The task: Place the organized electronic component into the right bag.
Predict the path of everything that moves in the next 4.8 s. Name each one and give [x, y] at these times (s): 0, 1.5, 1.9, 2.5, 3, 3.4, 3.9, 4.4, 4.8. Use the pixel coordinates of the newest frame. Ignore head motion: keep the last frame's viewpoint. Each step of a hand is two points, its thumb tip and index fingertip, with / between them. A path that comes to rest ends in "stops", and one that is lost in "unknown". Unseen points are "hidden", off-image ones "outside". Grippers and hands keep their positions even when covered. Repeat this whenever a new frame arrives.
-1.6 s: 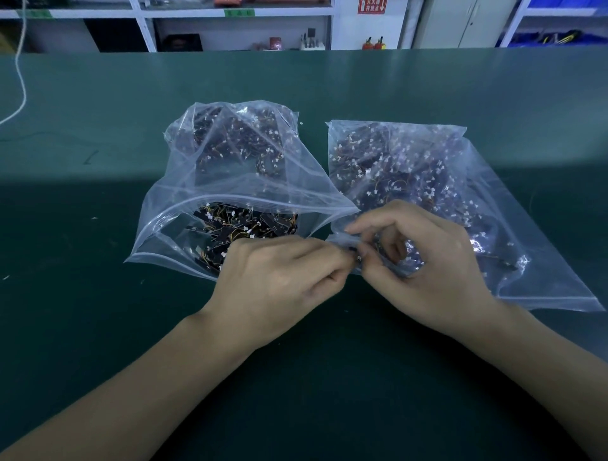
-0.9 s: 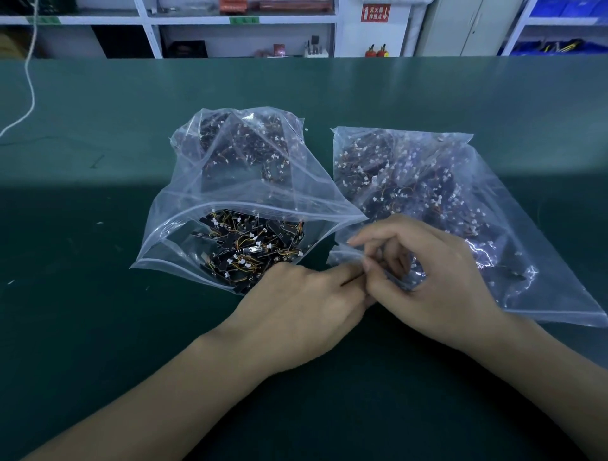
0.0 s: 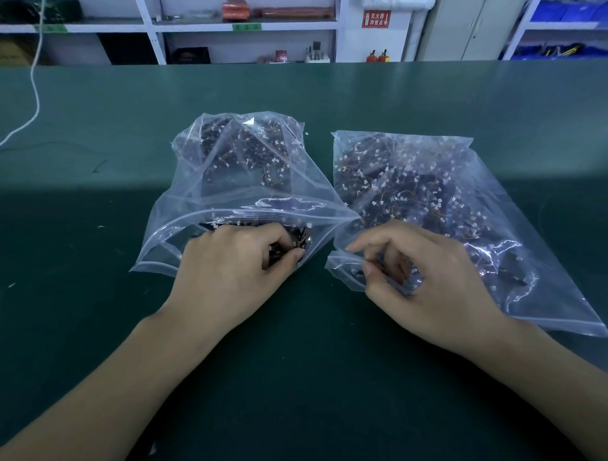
small black wired component: hidden [340, 259] [344, 261] [343, 259] [342, 260] [334, 242] [347, 258] hidden hidden
left hand: [303, 252]/[292, 257] [325, 248]/[318, 257] [328, 252]/[320, 262] [323, 251]/[322, 259] [323, 253]/[324, 259] [315, 237]/[319, 229] [325, 245]/[326, 247] [332, 266]/[337, 274] [300, 244]/[295, 247]
right hand: [369, 266]/[353, 249] [354, 258]/[354, 258] [354, 259]/[352, 259] [356, 256]/[357, 258] [356, 261]/[360, 262] [362, 280]/[350, 244] [372, 253]/[368, 225] [367, 257]/[361, 231] [368, 268]/[354, 244]

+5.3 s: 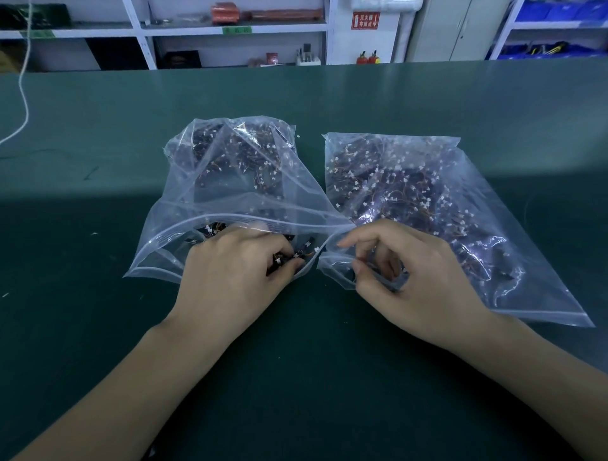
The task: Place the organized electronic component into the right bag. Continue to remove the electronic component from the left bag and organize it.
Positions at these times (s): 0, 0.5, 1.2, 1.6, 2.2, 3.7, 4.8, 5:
small black wired component: hidden [314, 245] [335, 254] [338, 257] [338, 258] hidden hidden hidden
left hand: [299, 264]/[287, 265] [299, 242]/[296, 248] [312, 242]/[311, 243] [316, 246]/[313, 254] [315, 249]/[316, 252] [331, 277]/[331, 279] [291, 269]/[281, 271] [290, 248]/[278, 256]
right hand: [358, 267]/[345, 246] [353, 251]/[350, 229] [353, 252]/[345, 249] [352, 253]/[344, 254] [353, 252]/[345, 255] [362, 259]/[348, 243] [360, 263]/[348, 249] [355, 270]/[346, 250]

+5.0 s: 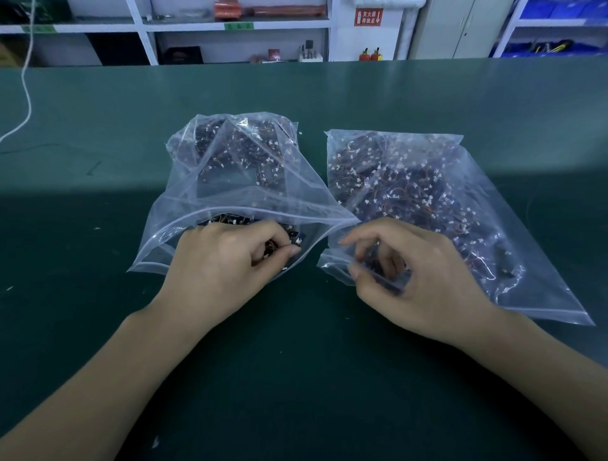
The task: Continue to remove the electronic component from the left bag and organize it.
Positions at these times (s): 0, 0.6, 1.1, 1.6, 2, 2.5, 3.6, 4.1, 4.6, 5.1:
small black wired component: hidden [334, 247] [343, 262] [342, 264] [337, 257] [336, 260] [364, 264] hidden hidden hidden
small black wired component: hidden [301, 306] [301, 306] [301, 306] [301, 306] [301, 306] [301, 306] [301, 306] [277, 320] [317, 263]
left hand: [293, 244]/[281, 252] [325, 250]/[314, 251] [331, 256]/[319, 262] [328, 254]/[325, 259] [317, 243]/[309, 256] [315, 248]/[307, 261] [326, 249]/[332, 259] [307, 243]/[303, 256] [315, 320]/[290, 300] [317, 264]/[309, 266]
right hand: [357, 266]/[348, 246] [343, 261]/[344, 255] [345, 268]/[353, 265] [346, 265]/[352, 267] [347, 260]/[350, 262] [344, 260]/[348, 262] [369, 251]/[364, 245] [370, 261]/[359, 251] [367, 266]/[354, 257] [351, 264]/[338, 246]

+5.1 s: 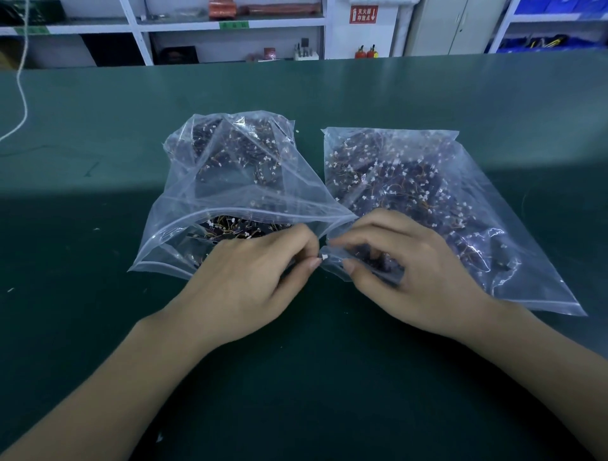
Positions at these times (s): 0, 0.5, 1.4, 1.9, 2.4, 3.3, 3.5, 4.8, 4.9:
small black wired component: [316, 259] [339, 261] [336, 252] [335, 250] [336, 249] [343, 255] [355, 256] hidden hidden
left hand: [316, 260]/[308, 262] [330, 258]/[327, 256] [315, 242]/[312, 252] [314, 242]/[313, 251] [316, 242]/[318, 246] [319, 241]/[322, 241] [326, 242]/[335, 251] [268, 231]/[261, 231] [265, 231]/[259, 230]
right hand: [350, 259]/[336, 242] [338, 266]/[340, 253] [347, 251]/[350, 251] [348, 249]/[350, 249] [350, 248]/[350, 248] [364, 242]/[369, 234] [365, 243]/[365, 237] [362, 250]/[358, 244] [361, 252]/[358, 244]

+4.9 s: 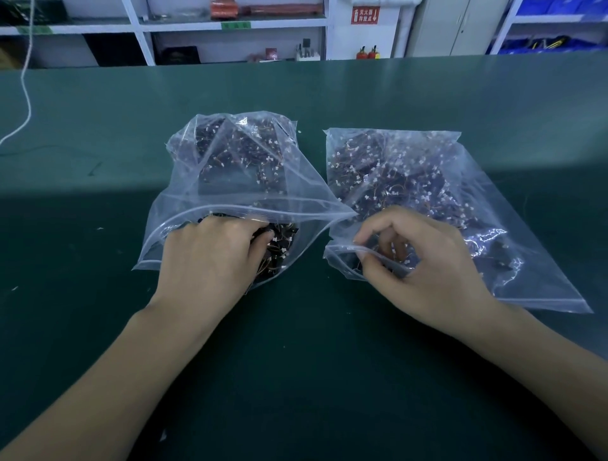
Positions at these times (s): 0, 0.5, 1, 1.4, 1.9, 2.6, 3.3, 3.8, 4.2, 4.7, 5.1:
small black wired component: hidden hidden [325, 240] [345, 255] [345, 247] [344, 248] [346, 250] [345, 253] [346, 252] [332, 239] [345, 258]
left hand: [268, 231]/[261, 230] [268, 235]/[264, 239] [310, 229]/[300, 236] [331, 244]/[318, 245] [321, 237]/[312, 239] [321, 237]/[313, 243] [324, 239]/[317, 242] [325, 241]/[316, 245] [325, 241]/[316, 246] [312, 232]/[304, 242] [322, 246]/[316, 255]
right hand: [364, 253]/[361, 245] [360, 263]/[357, 249] [343, 265]/[345, 228] [352, 256]/[353, 251] [356, 247]/[356, 239] [352, 249]/[356, 242] [347, 255]/[351, 250] [349, 255]/[356, 256] [349, 255]/[354, 256] [349, 268]/[347, 235] [373, 248]/[357, 226]

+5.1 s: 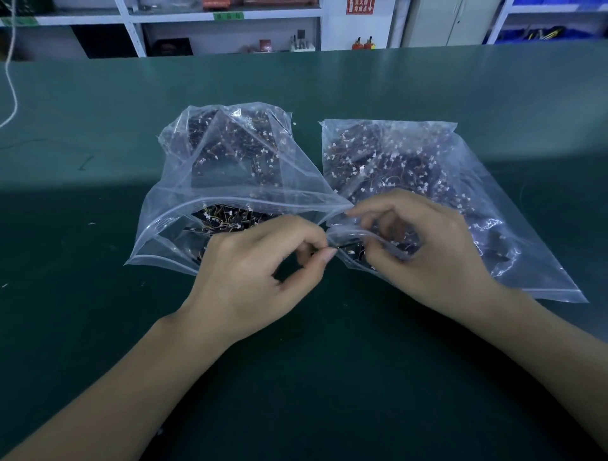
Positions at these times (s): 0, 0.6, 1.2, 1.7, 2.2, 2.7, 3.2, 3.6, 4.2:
small black wired component: hidden hidden hidden hidden hidden [320, 227] [335, 239] stops
left hand: [318, 237]/[311, 247] [322, 236]/[319, 243] [340, 263]/[332, 259] [282, 220]/[261, 225] [271, 231]/[274, 231] [300, 219]/[302, 221] [318, 232]/[313, 237] [319, 236]/[316, 243] [315, 240]/[313, 249]
right hand: [370, 239]/[353, 217] [364, 230]/[352, 225] [356, 239]/[344, 231] [361, 241]/[347, 232] [360, 250]/[343, 236] [353, 232]/[345, 213] [352, 239]/[348, 240] stops

